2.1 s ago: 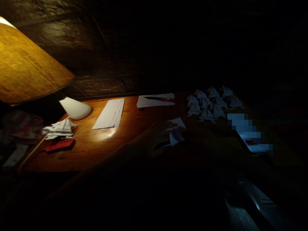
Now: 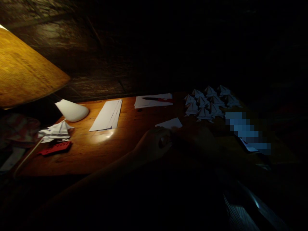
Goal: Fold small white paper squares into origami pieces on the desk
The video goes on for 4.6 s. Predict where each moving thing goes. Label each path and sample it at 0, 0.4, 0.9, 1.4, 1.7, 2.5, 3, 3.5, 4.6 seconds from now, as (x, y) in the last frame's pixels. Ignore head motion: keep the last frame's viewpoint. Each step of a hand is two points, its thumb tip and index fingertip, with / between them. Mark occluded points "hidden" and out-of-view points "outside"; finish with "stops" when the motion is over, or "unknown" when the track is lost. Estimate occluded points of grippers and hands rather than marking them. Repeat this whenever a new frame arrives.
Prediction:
right hand: (180, 140)/(172, 132) (177, 141)/(173, 137) (185, 139)/(174, 132) (184, 141)/(178, 136) (182, 138)/(176, 132) (185, 139)/(176, 138) (178, 141)/(174, 134) stops

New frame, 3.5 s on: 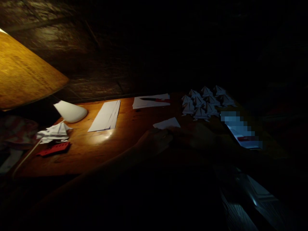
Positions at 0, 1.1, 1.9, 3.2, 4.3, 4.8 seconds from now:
left hand: (170, 140)/(168, 141) (170, 140)/(169, 140) (167, 144)/(171, 140) (163, 146)/(170, 141) (158, 162)/(166, 145) (161, 145)/(168, 138)
right hand: (175, 139)/(170, 133) (176, 136)/(169, 131) (181, 142)/(172, 139) (182, 143)/(170, 139) (182, 170)/(170, 139) (179, 145)/(168, 132)

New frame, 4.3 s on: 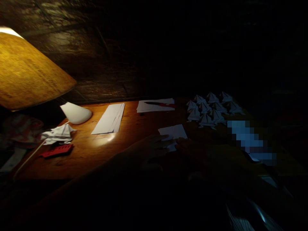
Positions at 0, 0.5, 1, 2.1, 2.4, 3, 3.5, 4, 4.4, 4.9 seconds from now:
white paper square being folded: (173, 135) (171, 132) (173, 134) (174, 117) (171, 126) (172, 135) (174, 132) (179, 139) (181, 141) (180, 142)
left hand: (161, 170)/(171, 152) (165, 152)/(172, 145) (173, 134)/(172, 133) (171, 128)/(165, 120) (169, 136)/(165, 122) (171, 141)/(168, 135) (171, 141)/(170, 133) (171, 146)/(175, 141) (174, 155)/(175, 150) (170, 153)/(174, 149)
right hand: (187, 182)/(176, 147) (184, 153)/(173, 138) (185, 138)/(180, 137) (178, 132)/(180, 126) (181, 133)/(184, 126) (182, 138)/(181, 131) (181, 136)/(185, 119) (189, 146)/(181, 132) (190, 144)/(189, 134) (191, 147)/(182, 144)

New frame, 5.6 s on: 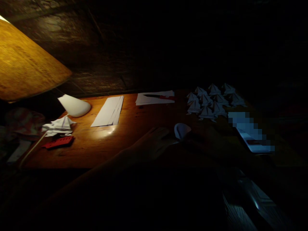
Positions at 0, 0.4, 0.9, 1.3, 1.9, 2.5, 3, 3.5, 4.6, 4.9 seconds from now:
white paper square being folded: (181, 133) (180, 132) (176, 139) (174, 139) (173, 139) (176, 135) (178, 134) (176, 136) stops
left hand: (167, 145)/(178, 141) (167, 145)/(179, 141) (168, 145)/(171, 144) (168, 145)/(174, 138) (168, 145)/(173, 140) (176, 144)/(178, 144) (170, 151)/(184, 143) (172, 152)/(181, 145) (164, 162)/(176, 142) (169, 158)/(178, 139)
right hand: (188, 139)/(186, 137) (185, 130)/(179, 123) (186, 133)/(176, 131) (184, 137)/(177, 135) (186, 141)/(175, 137) (185, 140)/(179, 141) (191, 150)/(178, 137) (192, 158)/(180, 138) stops

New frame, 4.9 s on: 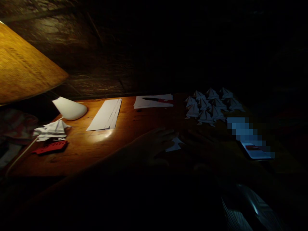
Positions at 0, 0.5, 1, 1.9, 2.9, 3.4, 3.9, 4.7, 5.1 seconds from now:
white paper square being folded: (175, 144) (174, 146) (171, 137) (170, 119) (171, 131) (172, 134) (172, 135) (179, 148) (184, 151)
left hand: (168, 164)/(178, 144) (174, 162)/(181, 140) (174, 143)/(176, 132) (169, 122)/(167, 118) (170, 158)/(177, 131) (162, 156)/(171, 133) (164, 141)/(172, 138) (177, 149)/(184, 141) (176, 155)/(187, 145)
right hand: (192, 166)/(180, 145) (188, 158)/(180, 141) (181, 139)/(176, 131) (176, 129)/(171, 118) (179, 143)/(176, 127) (179, 153)/(176, 129) (183, 142)/(176, 130) (187, 138)/(180, 138) (192, 141)/(187, 139)

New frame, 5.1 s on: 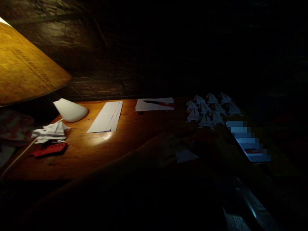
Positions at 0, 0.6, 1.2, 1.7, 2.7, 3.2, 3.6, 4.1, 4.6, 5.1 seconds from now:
white paper square being folded: (185, 153) (188, 154) (187, 154) (186, 155) (174, 140) (173, 139) (174, 139) (173, 135) stops
left hand: (177, 158)/(188, 148) (178, 159)/(191, 149) (178, 160)/(188, 152) (178, 160)/(192, 154) (173, 151)/(178, 138) (172, 153)/(178, 138) (170, 146)/(179, 137) (167, 136)/(174, 137) (166, 136)/(172, 137) (170, 130)/(172, 131)
right hand: (193, 143)/(188, 142) (192, 144)/(192, 144) (190, 139)/(192, 140) (191, 139)/(193, 140) (182, 149)/(178, 132) (182, 149)/(178, 133) (181, 150)/(178, 133) (175, 160)/(170, 138) (178, 159)/(173, 141) (178, 158)/(172, 142)

